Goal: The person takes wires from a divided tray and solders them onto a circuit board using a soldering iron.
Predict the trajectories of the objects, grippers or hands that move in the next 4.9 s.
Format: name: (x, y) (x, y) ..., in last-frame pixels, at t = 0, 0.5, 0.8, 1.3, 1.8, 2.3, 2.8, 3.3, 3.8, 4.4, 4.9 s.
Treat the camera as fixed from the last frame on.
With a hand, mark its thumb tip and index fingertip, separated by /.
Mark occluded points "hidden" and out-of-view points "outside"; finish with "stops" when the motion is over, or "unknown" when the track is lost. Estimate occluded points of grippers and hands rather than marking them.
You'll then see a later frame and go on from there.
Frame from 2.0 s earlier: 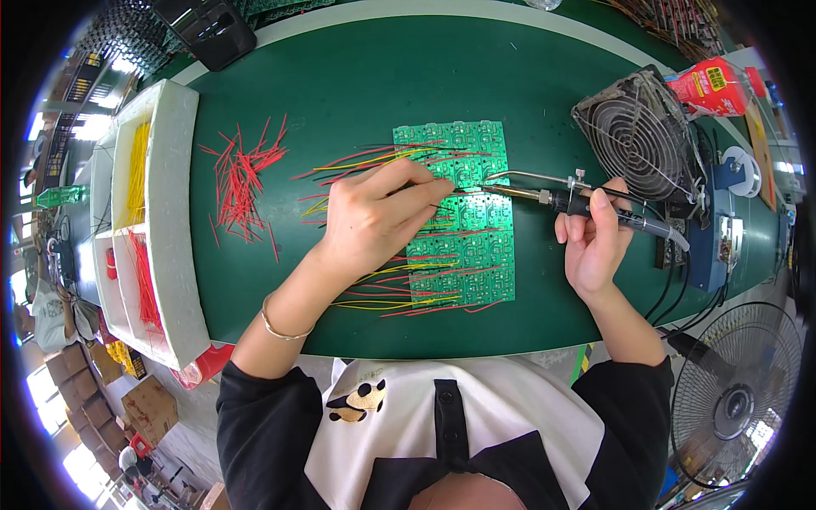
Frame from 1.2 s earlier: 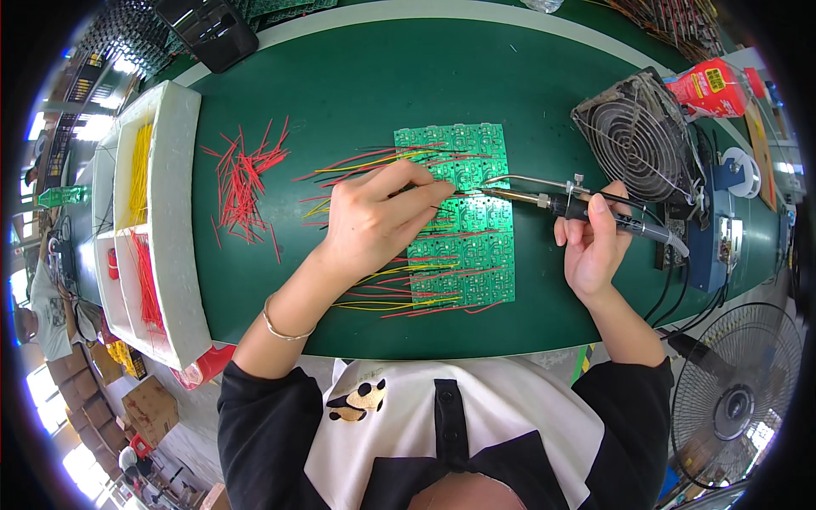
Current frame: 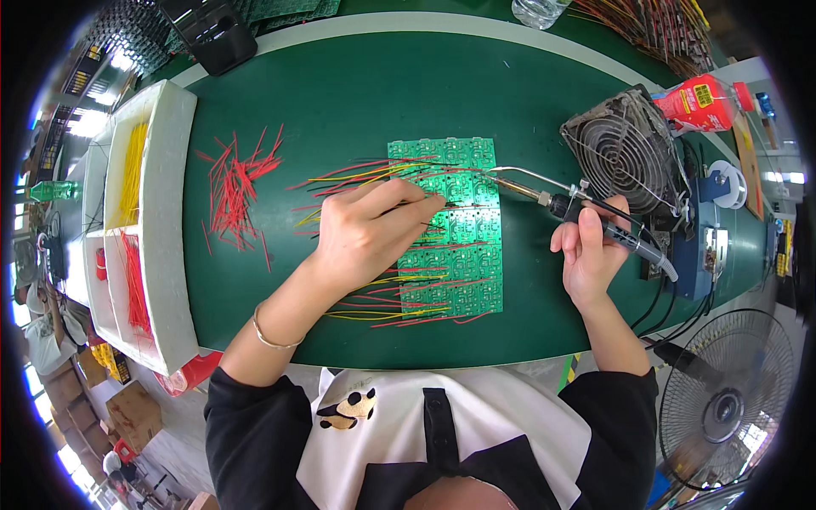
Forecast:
soldering iron: (570, 212) (564, 216) (562, 219) (557, 222) (563, 227) (556, 227) (556, 231) (564, 225) (582, 213) (562, 255) (559, 260)
black wire: (450, 205) (450, 205) (450, 204) (450, 204) (450, 204) (450, 204) (450, 204) (452, 203) (386, 215) stops
black wire: hidden hidden hidden hidden hidden hidden hidden hidden (313, 201) (450, 238) (457, 242)
right hand: (586, 211)/(591, 213) (583, 205)/(587, 217) (582, 209)/(587, 223) (576, 210)/(582, 226) (584, 215)/(587, 228) (574, 220)/(581, 231) (576, 224)/(584, 234) (585, 221)/(588, 224) (608, 209)/(604, 218) (579, 248)/(584, 256) (577, 253)/(585, 259)

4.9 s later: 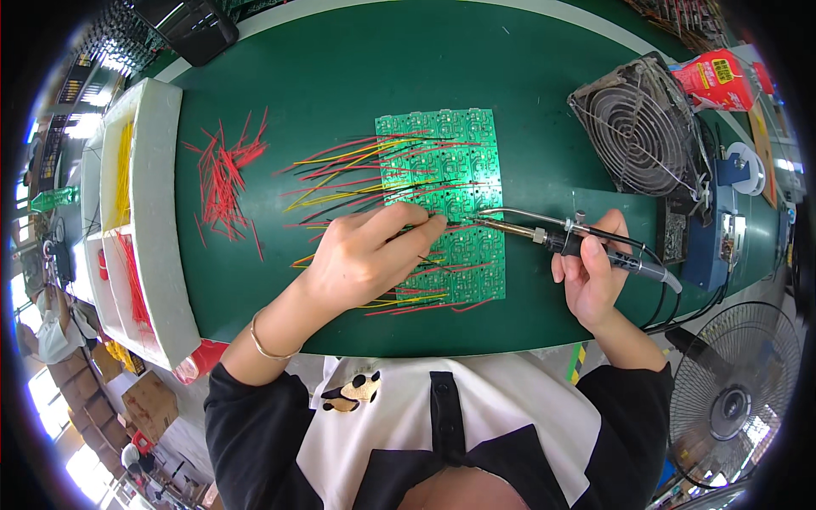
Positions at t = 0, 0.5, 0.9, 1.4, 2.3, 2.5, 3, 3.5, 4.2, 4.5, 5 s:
soldering iron: (567, 244) (567, 245) (566, 246) (564, 246) (565, 244) (565, 245) (565, 244) (566, 242) (586, 239) (576, 271) (564, 298)
black wire: (455, 224) (454, 221) (455, 220) (455, 221) (454, 221) (454, 220) (454, 219) (454, 219) (400, 226) (376, 230) (376, 230)
black wire: hidden hidden hidden hidden hidden hidden hidden hidden (431, 217) (436, 253) (456, 263)
left hand: (415, 236)/(435, 222) (417, 233)/(434, 219) (424, 234)/(433, 223) (418, 233)/(435, 221) (416, 234)/(435, 221) (417, 234)/(437, 221) (416, 235)/(436, 220) (417, 232)/(435, 217) (381, 227)/(403, 214) (414, 275)/(436, 263) (420, 268)/(436, 262)

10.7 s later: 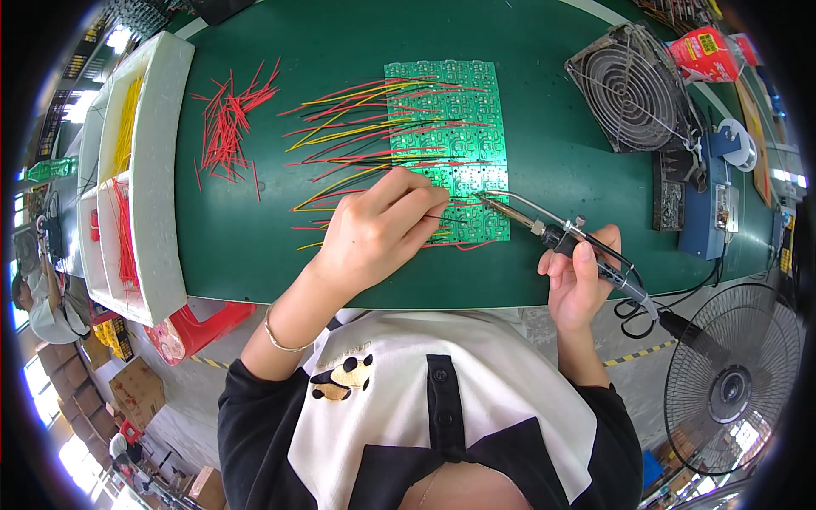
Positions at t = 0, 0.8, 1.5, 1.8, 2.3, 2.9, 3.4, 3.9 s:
soldering iron: (561, 242) (573, 267) (571, 270) (575, 265) (568, 269) (563, 271) (567, 276) (570, 273)
black wire: (455, 200) (387, 207) stops
black wire: (441, 218) (436, 242) (449, 243) (463, 241) stops
left hand: (433, 205)/(438, 199) (417, 239)/(417, 234) (417, 254)/(429, 241) (436, 244)/(444, 239) (437, 240)/(446, 237) (430, 245)/(443, 239) unknown
right hand: (584, 243)/(587, 247) (596, 273)/(597, 272) (600, 274)/(594, 272) (602, 264)/(597, 268) (592, 273)/(593, 271) (587, 274)/(588, 273) (589, 279)/(590, 277) (595, 273)/(594, 276)

